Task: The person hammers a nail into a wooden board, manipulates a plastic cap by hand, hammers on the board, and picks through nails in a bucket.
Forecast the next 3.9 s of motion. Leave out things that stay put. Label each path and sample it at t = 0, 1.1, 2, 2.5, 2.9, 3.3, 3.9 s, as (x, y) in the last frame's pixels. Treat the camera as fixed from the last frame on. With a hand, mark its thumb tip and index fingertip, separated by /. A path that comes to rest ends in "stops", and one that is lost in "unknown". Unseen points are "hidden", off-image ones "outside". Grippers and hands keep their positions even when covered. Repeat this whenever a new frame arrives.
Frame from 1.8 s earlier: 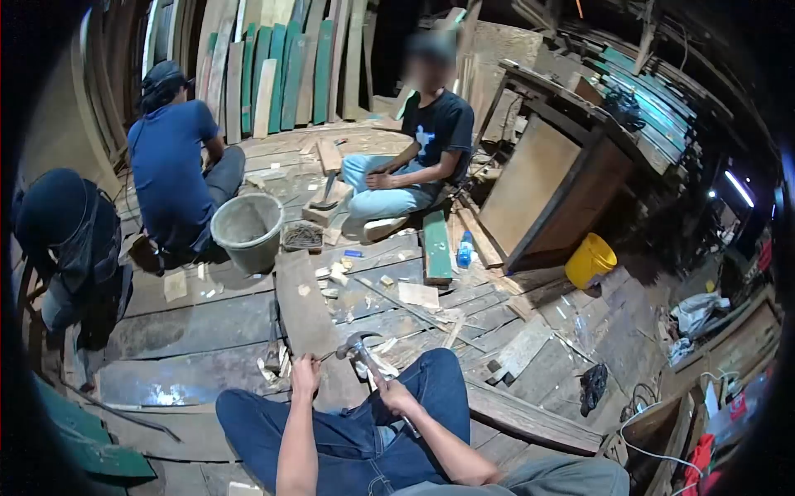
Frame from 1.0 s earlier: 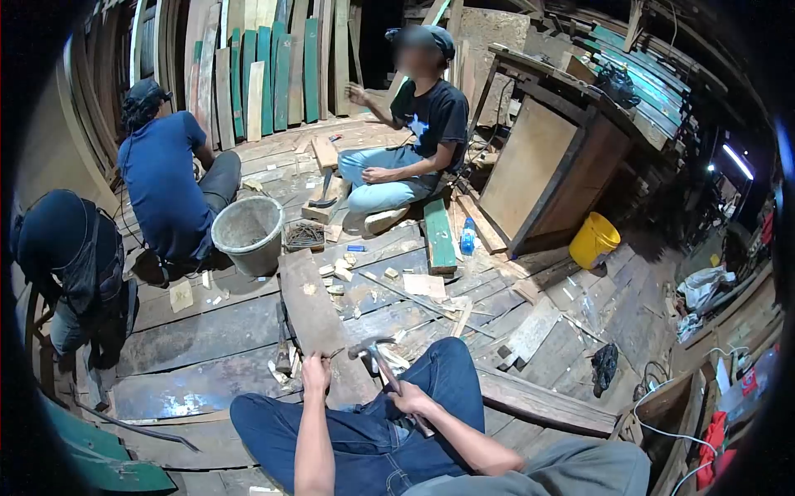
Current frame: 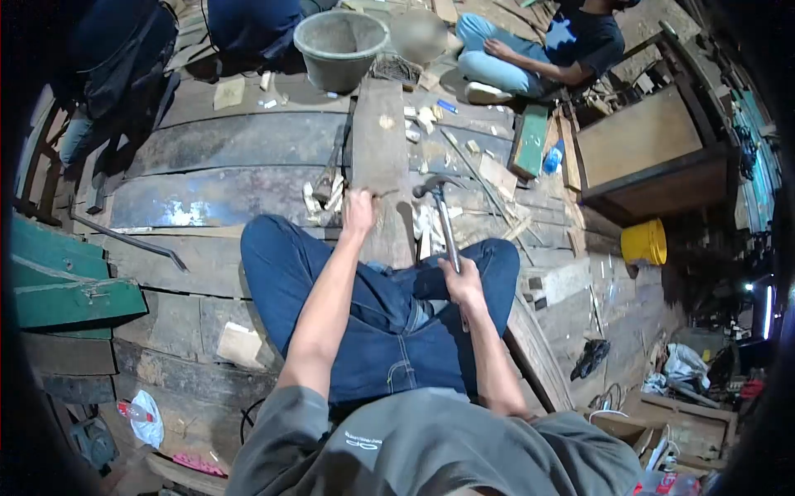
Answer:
claw hammer: (446, 228) (422, 215) (427, 213) (430, 218) (438, 229) stops
left hand: (374, 198)/(373, 195) (377, 200)/(376, 195) (378, 198)/(378, 196) (379, 199)/(379, 196) (370, 158)/(367, 156) (395, 38)/(387, 32) (394, 21)/(394, 12)
right hand: (442, 261)/(447, 271) (424, 240)/(429, 255) (428, 240)/(434, 251) (430, 245)/(435, 258) (440, 253)/(445, 269) stops

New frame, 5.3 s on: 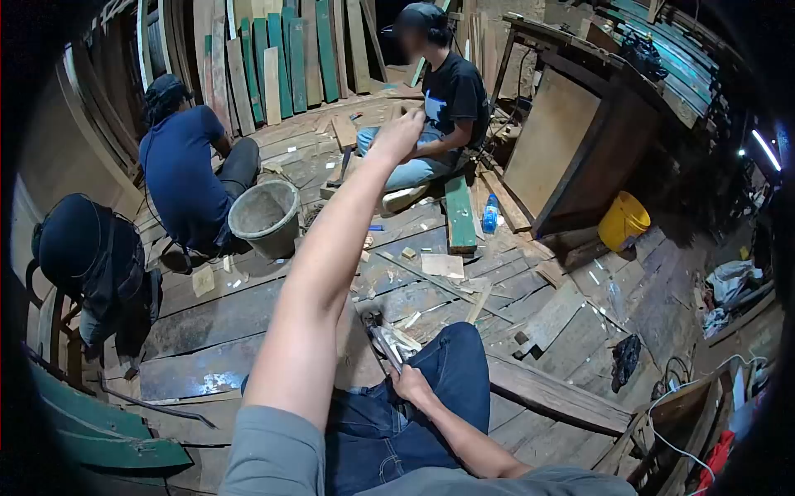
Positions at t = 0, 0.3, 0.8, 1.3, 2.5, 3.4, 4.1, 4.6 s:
left hand: (413, 133)/(417, 122) (322, 235)/(318, 224) (324, 336)/(322, 333) (329, 337)/(327, 334) (332, 340)/(332, 336) (330, 340)/(330, 336) (331, 341)/(330, 337) (324, 219)/(322, 216)

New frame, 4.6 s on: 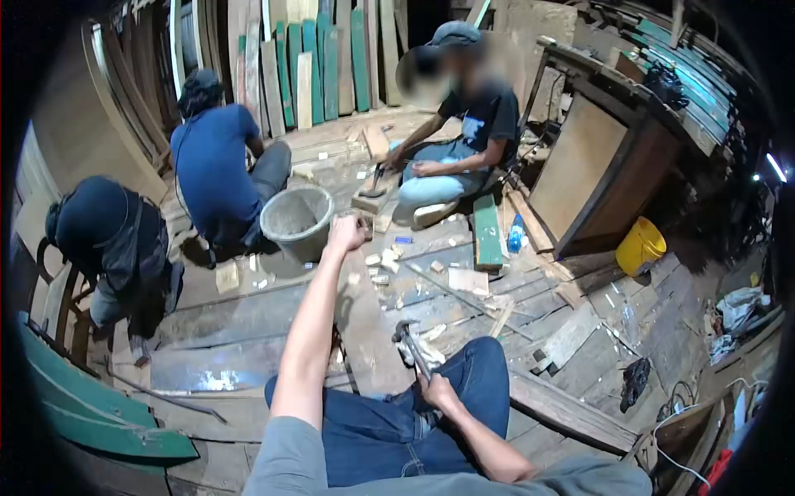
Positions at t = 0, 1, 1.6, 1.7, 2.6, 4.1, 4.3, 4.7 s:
claw hammer: (417, 356) (418, 357) (418, 355) (416, 355) (418, 353) (396, 349) (396, 341) (400, 358)
left hand: (365, 229)/(362, 225) (345, 334)/(343, 331) (355, 343)/(352, 338) (355, 342)/(352, 337) (359, 346)/(357, 344) (359, 350)/(359, 346) stops
right hand: (420, 374)/(430, 384) (421, 374)/(429, 385) (420, 374)/(434, 385) (418, 374)/(431, 386) (423, 372)/(433, 382) (404, 375)/(416, 379) (403, 366)/(414, 372) (408, 377)/(419, 382)

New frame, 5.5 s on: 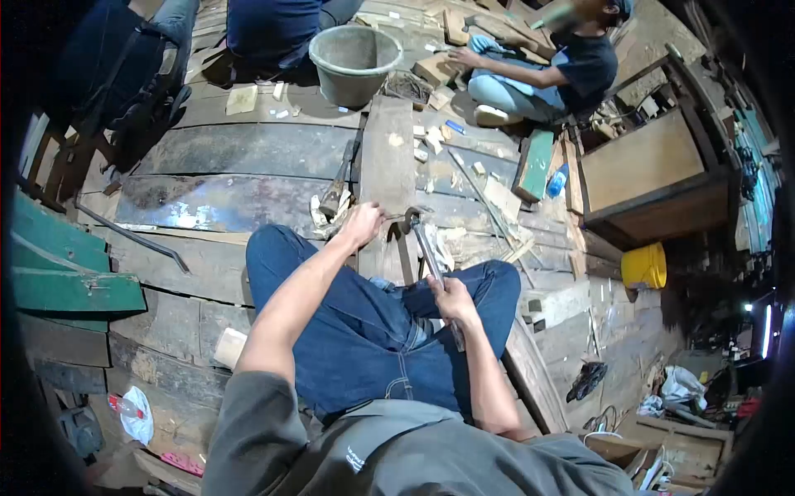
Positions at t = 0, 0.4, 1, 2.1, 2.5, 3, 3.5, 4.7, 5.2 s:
claw hammer: (427, 254) (420, 246) (422, 234) (425, 233) (426, 233) (434, 239) (433, 241) (449, 213) (446, 208)
rusty nail: (393, 217) (392, 216) (391, 216) (394, 214) (395, 216) (396, 218) (396, 219) (366, 157) (381, 198)
left hand: (382, 218)/(381, 217) (382, 218)/(383, 216) (380, 220)/(381, 217) (378, 218)/(381, 213) (379, 218)/(380, 216) (384, 222)/(385, 216) (384, 222)/(384, 217) (364, 166)/(359, 166) (374, 202)/(376, 195)
right hand: (430, 276)/(440, 299) (420, 267)/(425, 286) (417, 259)/(422, 281) (418, 259)/(421, 276) (422, 259)/(426, 276) (430, 265)/(433, 283) (426, 266)/(428, 289) (445, 239)/(443, 267) (444, 235)/(443, 263)

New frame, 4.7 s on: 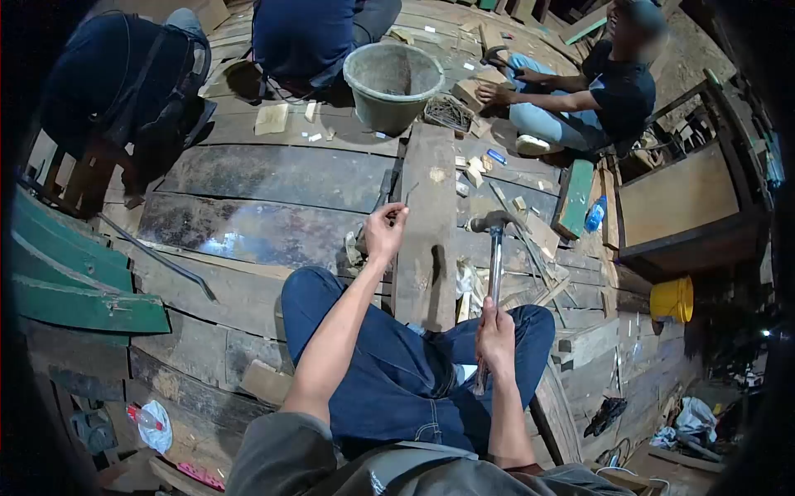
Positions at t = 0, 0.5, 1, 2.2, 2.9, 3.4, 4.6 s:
claw hammer: (494, 270) (492, 264) (455, 290) (466, 288) (462, 304) (455, 305) (535, 233)
rusty nail: (407, 200) (422, 243) (427, 254) (431, 262) (433, 268) (428, 267) hidden
left hand: (405, 210)/(400, 208) (414, 247)/(417, 240) (415, 262)/(419, 254) (423, 264)/(423, 259) (428, 270)/(426, 267) (422, 273)/(421, 268) (405, 207)/(403, 204)
right hand: (489, 298)/(483, 325) (487, 294)/(483, 320) (452, 315)/(454, 328) (463, 316)/(461, 329) (461, 327)/(460, 342) (456, 331)/(456, 345) (521, 259)/(516, 273)

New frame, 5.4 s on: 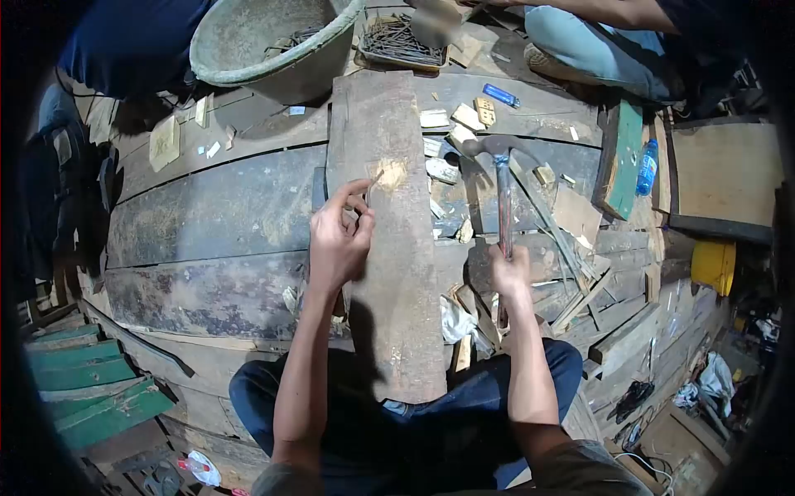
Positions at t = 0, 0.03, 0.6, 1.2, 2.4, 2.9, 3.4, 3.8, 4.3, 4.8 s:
claw hammer: (504, 205) (501, 207) (485, 206) stops
grey plastic bucket of nails: (276, 40) (276, 40) (276, 40) (276, 40) (228, 160) stops
left hand: (366, 215)/(369, 191) (365, 214)/(369, 191) (349, 188)/(353, 203) (285, 168)/(300, 176) (207, 211)/(210, 219) (214, 168)/(225, 166) (195, 169)/(218, 162) (193, 170)/(208, 166) (191, 170)/(204, 172) (191, 170)/(204, 175)

